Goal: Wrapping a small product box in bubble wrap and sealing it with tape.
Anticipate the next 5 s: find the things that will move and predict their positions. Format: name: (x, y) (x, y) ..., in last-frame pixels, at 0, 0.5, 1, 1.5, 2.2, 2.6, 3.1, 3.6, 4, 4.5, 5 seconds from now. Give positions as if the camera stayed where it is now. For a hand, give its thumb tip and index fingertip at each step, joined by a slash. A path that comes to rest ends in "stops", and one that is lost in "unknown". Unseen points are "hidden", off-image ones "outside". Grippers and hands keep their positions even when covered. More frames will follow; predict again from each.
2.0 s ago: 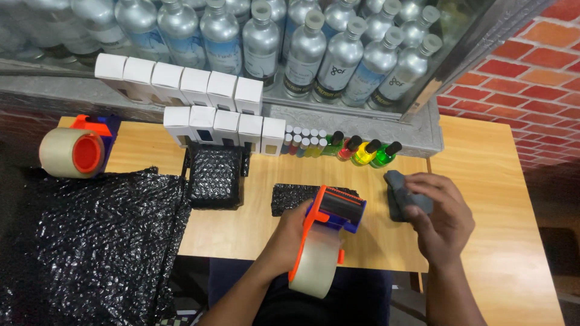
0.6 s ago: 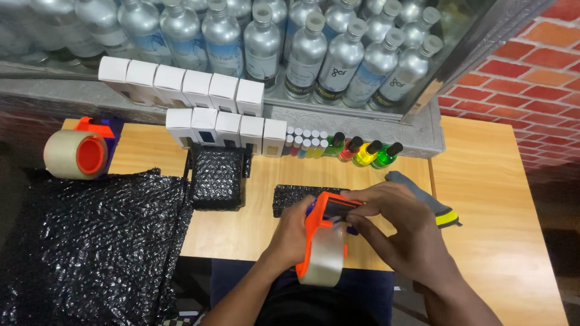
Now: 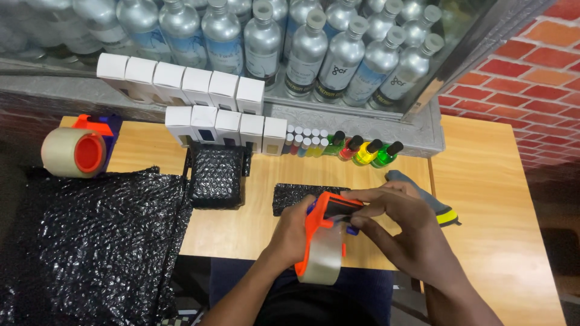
orange and blue tape dispenser with clear tape: (325, 239) (330, 242) (330, 248) (330, 250) (334, 255) (319, 241) (319, 238) stops
strip of clear tape: hidden hidden hidden hidden (356, 220) (376, 202) (373, 182) hidden hidden hidden hidden
left hand: (342, 227)/(322, 219) (337, 230)/(317, 225) (342, 233)/(321, 225) (336, 231)/(324, 221) (332, 221)/(326, 221) (328, 230)/(313, 218) (325, 229)/(314, 213) (323, 228)/(309, 216) (327, 231)/(311, 215) (325, 227)/(312, 214) (321, 221)/(310, 213)
right hand: (358, 218)/(354, 220) (362, 209)/(361, 211) (358, 208)/(359, 210) (360, 212)/(365, 215) (354, 205)/(363, 211) (382, 189)/(382, 194) (371, 173)/(372, 167) (359, 181)/(360, 186) (358, 184)/(358, 185) (357, 187)/(360, 186) (364, 180)/(367, 182)

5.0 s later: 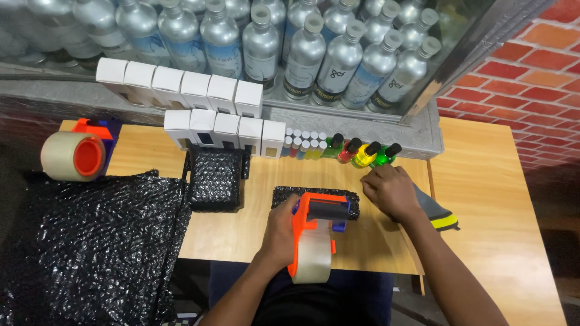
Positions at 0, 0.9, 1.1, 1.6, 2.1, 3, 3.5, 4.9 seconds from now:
orange and blue tape dispenser with clear tape: (316, 237) (317, 237) (314, 237) (323, 239) (321, 236) (323, 242) stops
left hand: (320, 223)/(309, 215) (322, 228)/(311, 216) (320, 223)/(310, 216) (330, 230)/(313, 217) (326, 225)/(310, 215) (325, 228)/(317, 219) (330, 228)/(318, 222) (333, 232)/(320, 219)
right hand: (363, 182)/(367, 184) (358, 194)/(365, 185) (361, 191)/(368, 180) (334, 240)/(344, 200) (343, 223)/(341, 220) (348, 227)/(347, 227) (350, 224)/(354, 224) (347, 217)/(350, 218)

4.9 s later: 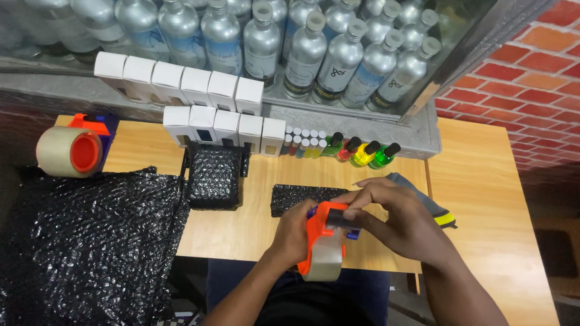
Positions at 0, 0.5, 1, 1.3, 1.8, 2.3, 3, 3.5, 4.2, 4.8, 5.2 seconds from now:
orange and blue tape dispenser with clear tape: (325, 241) (328, 241) (330, 242) (330, 241) (328, 245) (329, 252) (316, 237) (307, 228) (305, 228) (305, 228) (302, 224)
left hand: (332, 231)/(319, 218) (331, 228)/(319, 216) (332, 227)/(318, 220) (332, 225)/(320, 220) (332, 226)/(319, 219) (331, 227)/(327, 222) (319, 220)/(305, 210) (314, 214)/(300, 205) (312, 219)/(298, 208) (314, 219)/(297, 205) (310, 215)/(294, 205)
right hand: (348, 215)/(350, 216) (349, 210)/(352, 211) (350, 213)/(355, 214) (350, 211)/(354, 212) (345, 217)/(350, 217) (353, 225)/(360, 229) (362, 198)/(362, 198) (369, 172)/(372, 169) (351, 181)/(359, 187) (352, 191)/(357, 189) (362, 201)/(353, 186)

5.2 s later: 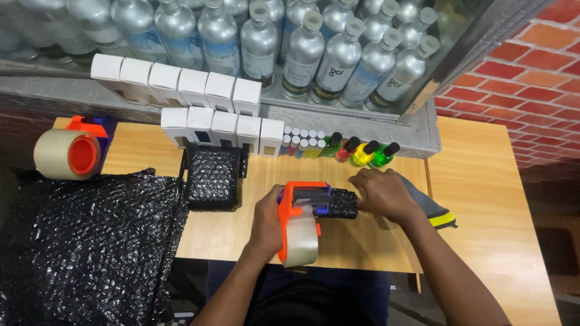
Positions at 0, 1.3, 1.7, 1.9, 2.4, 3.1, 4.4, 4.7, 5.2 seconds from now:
orange and blue tape dispenser with clear tape: (301, 224) (285, 186) (279, 186) (272, 181) (207, 168) (129, 170) (140, 165) stops
small oblong box in black bubble wrap: (331, 203) (331, 203) (331, 203) (331, 203) (331, 203) (331, 203) (331, 203) (331, 203) (313, 200)
left hand: (308, 215)/(292, 205) (277, 190)/(268, 165) (269, 188)/(261, 165) (251, 186)/(255, 168) (171, 185)/(177, 163) (109, 183)/(102, 169) (131, 164)/(116, 157) (139, 171)/(106, 162) (274, 225)/(267, 206)
right hand: (360, 200)/(352, 185) (303, 205)/(293, 217) (290, 224)/(288, 223) (284, 220)/(281, 221) (221, 201)/(220, 203) (133, 190)/(136, 198) (318, 228)/(307, 213) (362, 232)/(369, 209) (325, 214)/(314, 187)

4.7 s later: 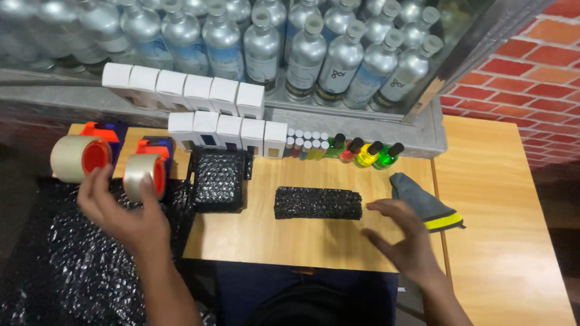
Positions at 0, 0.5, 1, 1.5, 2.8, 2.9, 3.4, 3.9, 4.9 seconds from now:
small oblong box in black bubble wrap: (317, 203) (314, 200) (302, 193) (301, 188) (307, 211) (309, 210) (312, 203) stops
left hand: (141, 175)/(109, 167) (273, 226)/(266, 207) (300, 213)/(292, 205) (314, 206)/(292, 186) (290, 212)/(294, 203) (293, 207)/(298, 205) (314, 221)/(301, 183) (310, 216)/(305, 191) (309, 215)/(305, 190)
right hand: (363, 232)/(369, 209) (327, 213)/(315, 187) (315, 217)/(320, 193) (297, 215)/(317, 189) (321, 224)/(318, 198) (323, 222)/(318, 198) (324, 218)/(325, 194) (374, 183)/(376, 170) (359, 194)/(358, 180)

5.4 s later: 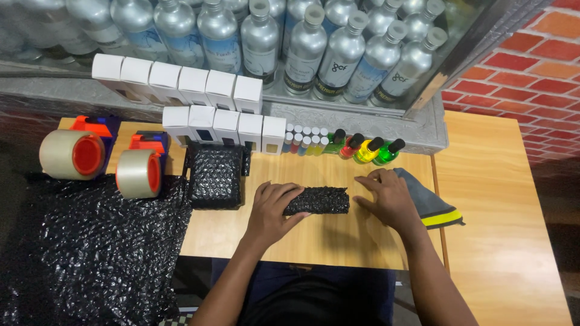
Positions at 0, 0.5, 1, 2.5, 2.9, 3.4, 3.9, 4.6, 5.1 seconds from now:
strip of clear tape: hidden hidden hidden hidden hidden (364, 212) (363, 205) (367, 195) (327, 198)
right hand: (358, 198)/(357, 181) (356, 197)/(358, 180) (362, 183)/(359, 178) (358, 184)/(356, 180) (354, 183)/(358, 181) (358, 179)/(360, 183) (361, 179)/(361, 181) (378, 172)/(373, 171) (326, 192)/(342, 156)

